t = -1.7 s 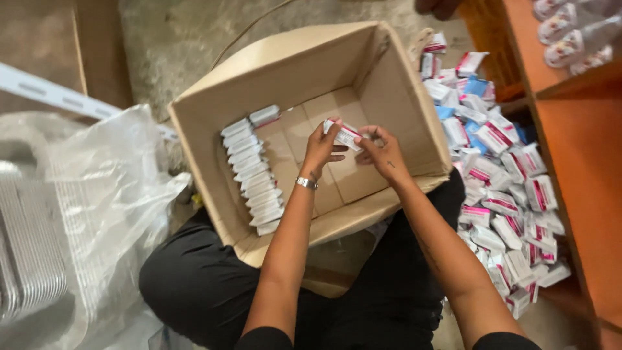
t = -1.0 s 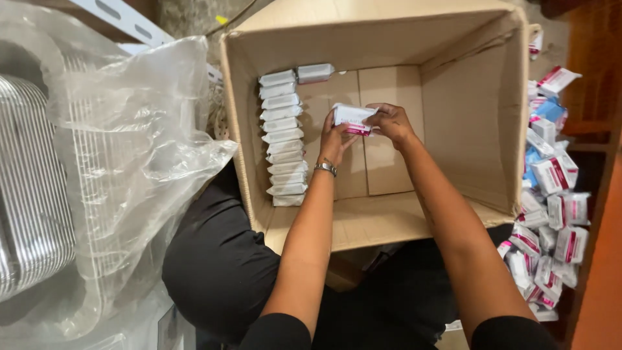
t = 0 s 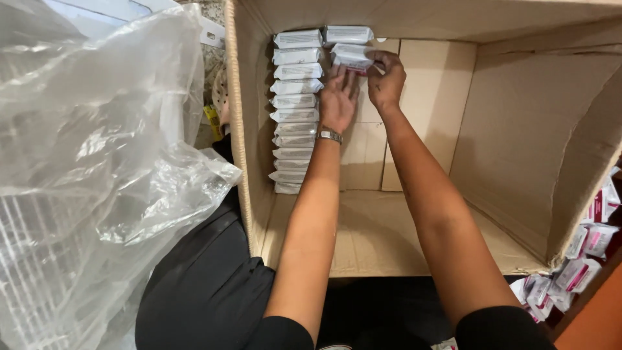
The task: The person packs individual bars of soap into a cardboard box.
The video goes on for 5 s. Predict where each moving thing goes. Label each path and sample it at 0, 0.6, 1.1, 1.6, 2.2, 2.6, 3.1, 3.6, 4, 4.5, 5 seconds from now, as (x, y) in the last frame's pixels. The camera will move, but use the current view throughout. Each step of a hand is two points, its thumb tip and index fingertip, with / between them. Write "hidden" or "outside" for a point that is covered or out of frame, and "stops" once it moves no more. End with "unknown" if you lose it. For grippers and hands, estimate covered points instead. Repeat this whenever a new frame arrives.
white and pink wrapped soap bar: (352, 57) (344, 51) (323, 37) stops
white and pink wrapped soap bar: hidden hidden hidden (561, 322) (540, 273) (536, 257) (541, 262) (545, 275) (551, 311) (560, 259) (457, 129)
left hand: (339, 77)/(338, 60) (340, 70)/(340, 55) (344, 54)/(354, 46) (537, 167)/(554, 147) (517, 261)/(520, 258) (498, 242)/(495, 237) (540, 256)/(523, 249) (547, 277)/(538, 266) (562, 325)/(559, 281) (561, 228)/(553, 209) (440, 97)/(443, 104)
right hand: (373, 69)/(372, 54) (361, 67)/(360, 51) (380, 70)/(379, 52) (547, 176)/(556, 160) (535, 275)/(547, 270) (514, 247)/(554, 254) (562, 267)/(551, 255) (559, 275)/(555, 264) (592, 298)/(565, 282) (579, 291)/(567, 247) (461, 150)/(462, 131)

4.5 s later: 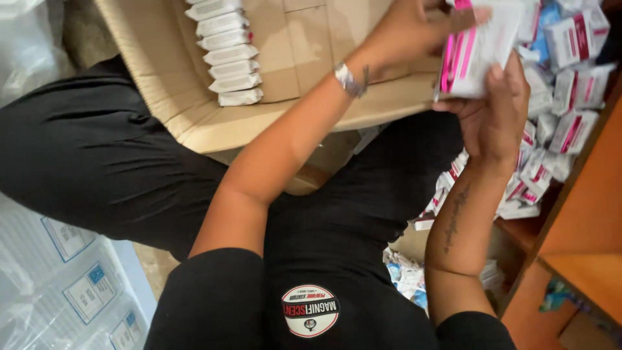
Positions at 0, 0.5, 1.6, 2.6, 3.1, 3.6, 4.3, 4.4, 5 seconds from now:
white and pink wrapped soap bar: (481, 47) outside outside hidden hidden outside stops
left hand: (482, 14)/(480, 11) outside outside outside unknown
right hand: (498, 67)/(488, 32) outside outside outside outside outside (525, 121)/(530, 112) (498, 131)/(510, 117) (481, 130)/(493, 126)

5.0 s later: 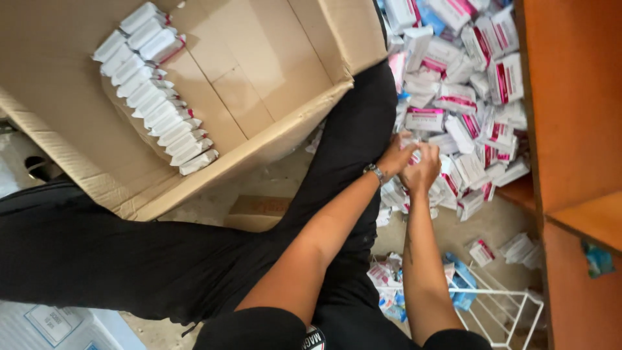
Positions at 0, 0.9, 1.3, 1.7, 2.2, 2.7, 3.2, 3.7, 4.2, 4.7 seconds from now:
white and pink wrapped soap bar: (413, 150) (423, 143) (401, 147) (340, 124) (228, 93) (223, 94) (190, 45) (188, 43) (184, 28) (186, 26)
left hand: (416, 144)/(410, 133) (418, 144)/(419, 140) (393, 154)/(396, 137) (331, 124)/(335, 104) (208, 77)/(228, 76) (196, 70)/(225, 89) (169, 27)/(194, 51) (175, 39)/(191, 43) (190, 35)/(185, 35) (190, 33)/(179, 32)
right hand: (407, 151)/(416, 144) (454, 145)/(450, 132) (440, 142)/(430, 129) (390, 116)/(380, 100) (241, 86)/(248, 60) (235, 81)/(240, 88) (189, 41)/(202, 27) (185, 38)/(187, 22) (197, 32)/(184, 9) (204, 31)/(203, 8)

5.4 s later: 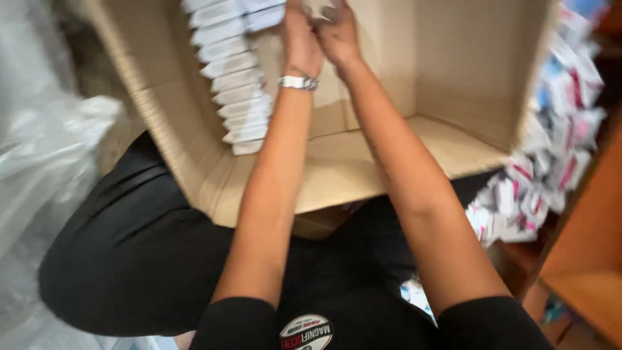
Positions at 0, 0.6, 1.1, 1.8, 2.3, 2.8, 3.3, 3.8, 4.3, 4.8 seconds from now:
white and pink wrapped soap bar: hidden hidden (497, 192) (499, 201) (476, 199) (506, 201) (533, 156) (365, 24) outside outside
left hand: (293, 0)/(299, 8) (564, 170)/(574, 140) (480, 184)/(477, 181) (480, 188)/(466, 179) (487, 194)/(483, 190) (508, 196)/(506, 188) (521, 162)/(518, 114) (336, 15)/outside outside (285, 0)/outside
right hand: (318, 25)/outside (566, 165)/(594, 147) (499, 202)/(519, 194) (515, 201)/(523, 194) (518, 207)/(511, 202) (533, 224)/(527, 212) (585, 187)/(567, 164) (389, 41)/(409, 2) outside outside

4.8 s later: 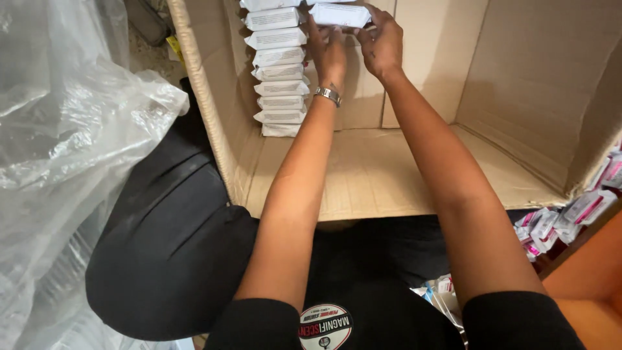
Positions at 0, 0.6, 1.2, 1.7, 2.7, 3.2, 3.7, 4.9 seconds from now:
white and pink wrapped soap bar: (340, 16) (332, 17) (269, 42) stops
white and pink wrapped soap bar: hidden hidden hidden hidden (506, 261) (503, 253) (521, 255) (501, 196)
left hand: (340, 30)/(311, 12) (340, 33)/(308, 16) (339, 12)/(344, 8) (578, 155)/(597, 135) (482, 240)/(479, 234) (492, 244)/(478, 231) (505, 246)/(500, 238) (470, 151)/(465, 129)
right hand: (358, 30)/(361, 3) (354, 21)/(354, 10) (355, 14)/(363, 13) (600, 157)/(588, 146) (494, 268)/(523, 259) (492, 264)/(518, 252) (537, 275)/(542, 262) (528, 201)/(523, 179)

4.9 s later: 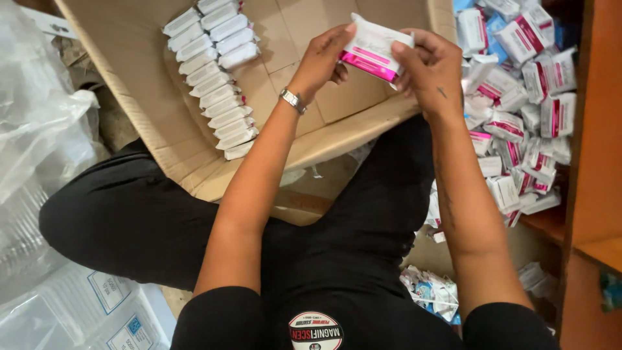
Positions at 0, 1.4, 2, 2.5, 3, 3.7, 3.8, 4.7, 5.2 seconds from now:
white and pink wrapped soap bar: (376, 49) (287, 44) (284, 43) (285, 50) (279, 45) (248, 53) stops
left hand: (350, 31)/(358, 29) (271, 39)/(277, 36) (272, 39)/(269, 38) (273, 46)/(278, 42) (262, 38)/(276, 38) (352, 31)/(364, 31) (400, 54)/(416, 50) (466, 163)/(463, 166) (496, 169)/(488, 159)
right hand: (397, 46)/(397, 38) (289, 29)/(282, 9) (285, 24)/(283, 1) (296, 48)/(288, 13) (278, 42)/(281, 8) (391, 65)/(397, 38) (446, 88)/(454, 66) (482, 163)/(506, 162) (538, 172)/(512, 159)

